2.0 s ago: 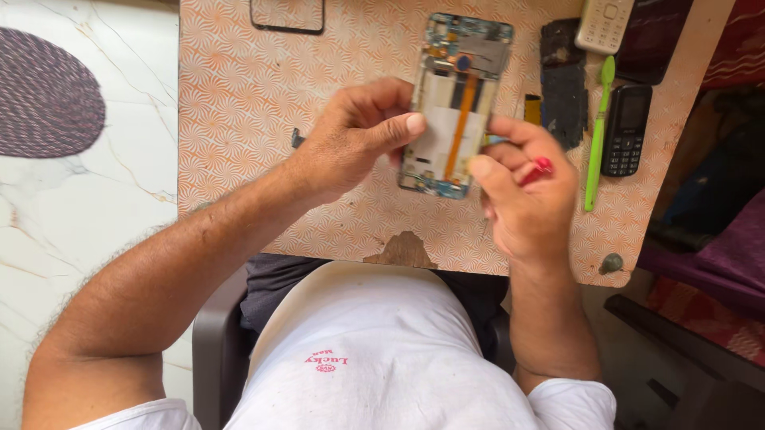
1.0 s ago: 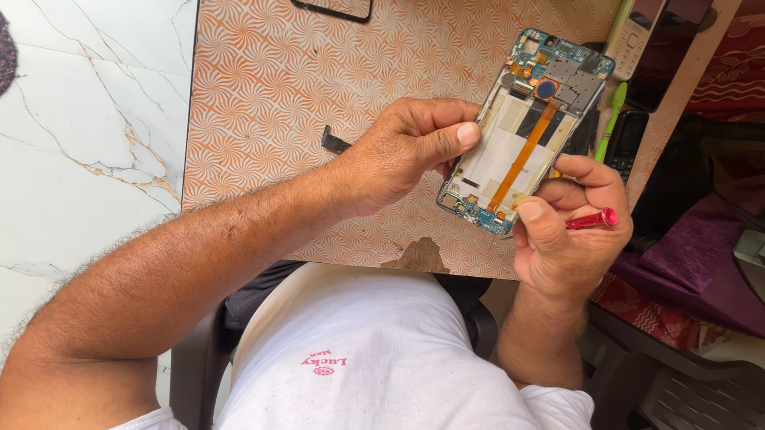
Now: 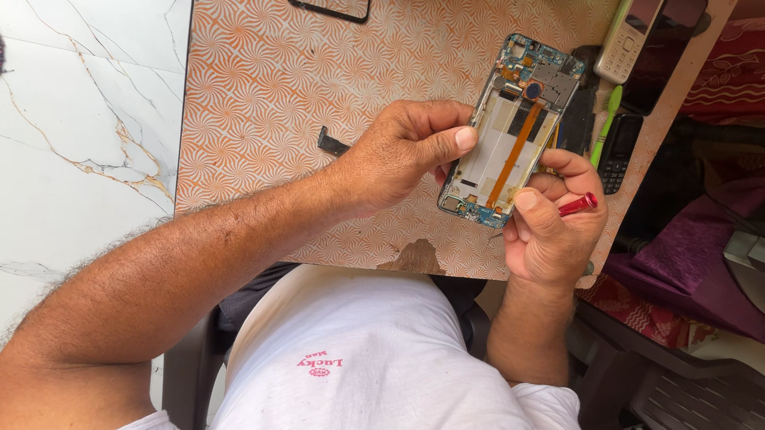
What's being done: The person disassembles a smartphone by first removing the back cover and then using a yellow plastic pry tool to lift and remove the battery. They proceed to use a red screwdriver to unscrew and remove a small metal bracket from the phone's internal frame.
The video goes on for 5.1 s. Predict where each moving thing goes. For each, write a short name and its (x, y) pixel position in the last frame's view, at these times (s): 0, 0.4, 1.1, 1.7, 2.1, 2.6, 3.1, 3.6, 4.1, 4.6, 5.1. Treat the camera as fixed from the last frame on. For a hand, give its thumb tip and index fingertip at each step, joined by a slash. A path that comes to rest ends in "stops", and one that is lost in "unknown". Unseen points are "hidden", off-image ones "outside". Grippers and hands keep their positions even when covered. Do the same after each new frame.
opened smartphone with exposed circuits: (512, 133) (513, 134) (518, 136) (516, 135) (514, 132) (505, 133) (503, 132) (470, 137) (464, 130) (465, 122) (464, 122)
red precision screwdriver: (568, 209) (569, 212) (568, 221) (567, 220) (565, 218) (558, 214) (555, 213) (535, 210) (568, 220) (513, 220) (510, 210)
left hand: (471, 135)/(491, 144) (474, 137)/(493, 141) (474, 140)/(495, 145) (472, 137)/(491, 143) (471, 133)/(488, 141) (469, 129)/(478, 146) (467, 129)/(474, 147) (469, 134)/(478, 145) (465, 132)/(476, 140) stops
right hand: (528, 192)/(545, 155) (528, 195)/(549, 160) (527, 200)/(553, 167) (523, 200)/(551, 167) (522, 198)/(549, 164) (516, 195)/(540, 159) (515, 193)/(537, 159) (493, 196)/(512, 159) (528, 199)/(538, 173) (464, 211)/(502, 153) (467, 205)/(500, 147)

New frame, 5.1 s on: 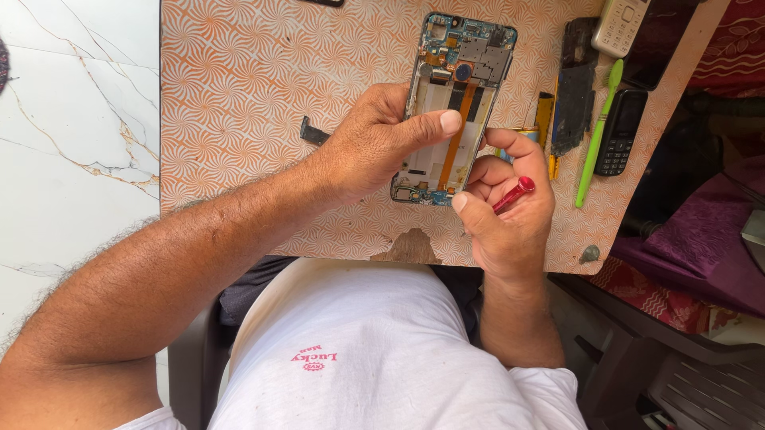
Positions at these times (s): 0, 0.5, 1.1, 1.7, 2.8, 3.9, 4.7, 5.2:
red precision screwdriver: (506, 201) (502, 210) (507, 210) (560, 251) (524, 243) (525, 216) (523, 206) (508, 212)
right hand: (460, 196)/(494, 135) (458, 195)/(495, 142) (464, 187)/(494, 148) (645, 276)/(577, 222) (555, 277)/(533, 227) (568, 226)/(534, 206) (477, 209)/(495, 195) (455, 218)/(476, 189)

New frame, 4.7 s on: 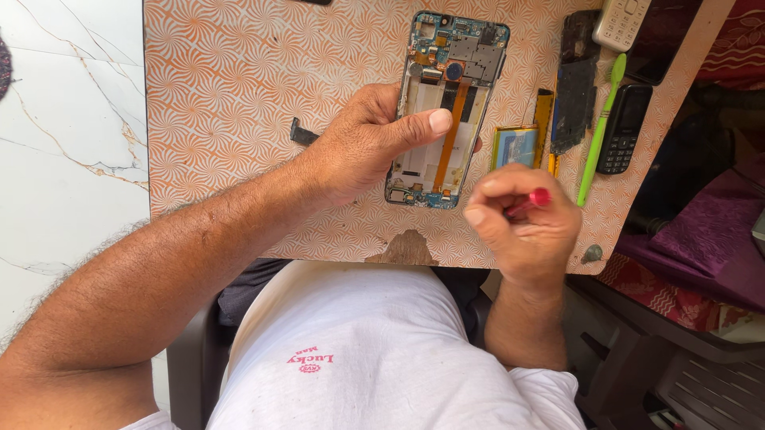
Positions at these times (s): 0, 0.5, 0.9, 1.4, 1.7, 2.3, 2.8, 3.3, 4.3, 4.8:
opened smartphone with exposed circuits: (446, 111) (442, 115) (439, 117) (440, 118) (438, 118) (440, 117) (451, 140) (447, 154) stops
red precision screwdriver: (521, 205) (507, 212) (507, 211) (505, 213) (502, 213) (499, 215) (488, 227) (507, 206) (515, 192) (518, 178)
left hand: (441, 120)/(460, 120) (440, 116)/(458, 120) (439, 114)/(457, 117) (441, 103)/(459, 114) (441, 101)/(457, 116) (442, 104)/(459, 119) (432, 156)/(457, 149) (433, 168)/(464, 146) (437, 167)/(462, 141) (436, 167)/(459, 146)
right hand: (475, 209)/(492, 194) (453, 218)/(473, 188) (455, 219)/(476, 190) (452, 218)/(471, 188) (448, 217)/(468, 185) (443, 216)/(463, 189) (447, 215)/(463, 172) (460, 187)/(508, 126) (476, 172)/(504, 138) (472, 154)/(488, 141)

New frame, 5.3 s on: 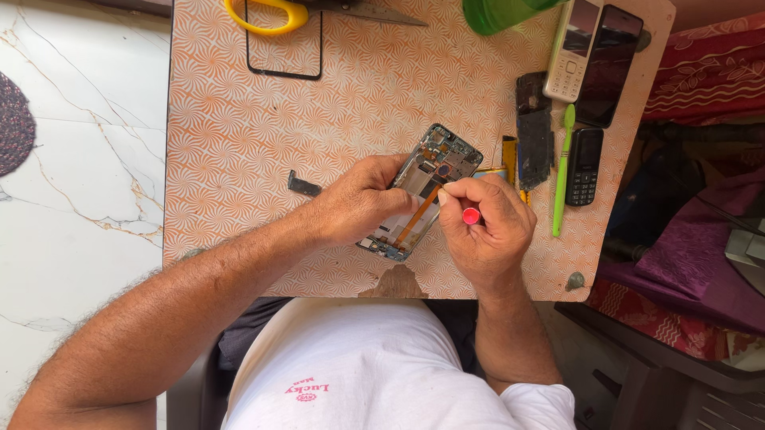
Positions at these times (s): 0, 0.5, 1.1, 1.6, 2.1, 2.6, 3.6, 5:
opened smartphone with exposed circuits: (420, 193) (414, 204) (419, 198) (419, 195) (439, 187) (440, 185) (450, 184) (443, 190)
red precision screwdriver: (472, 216) (526, 191) (515, 181) (487, 202) (512, 192) (512, 190) (521, 197) (518, 196)
left hand: (412, 206)/(431, 186) (407, 215)/(434, 182) (408, 205)/(434, 159) (402, 204)/(436, 161) (394, 211)/(438, 159) (395, 210)/(438, 156) (394, 210)/(440, 153) (404, 206)/(445, 159)
right hand: (441, 189)/(452, 186) (482, 185)/(494, 166) (478, 176)/(483, 149) (440, 207)/(482, 142) (468, 189)/(501, 141) (467, 188)/(499, 142) (475, 196)/(516, 143) (475, 195)/(511, 144)

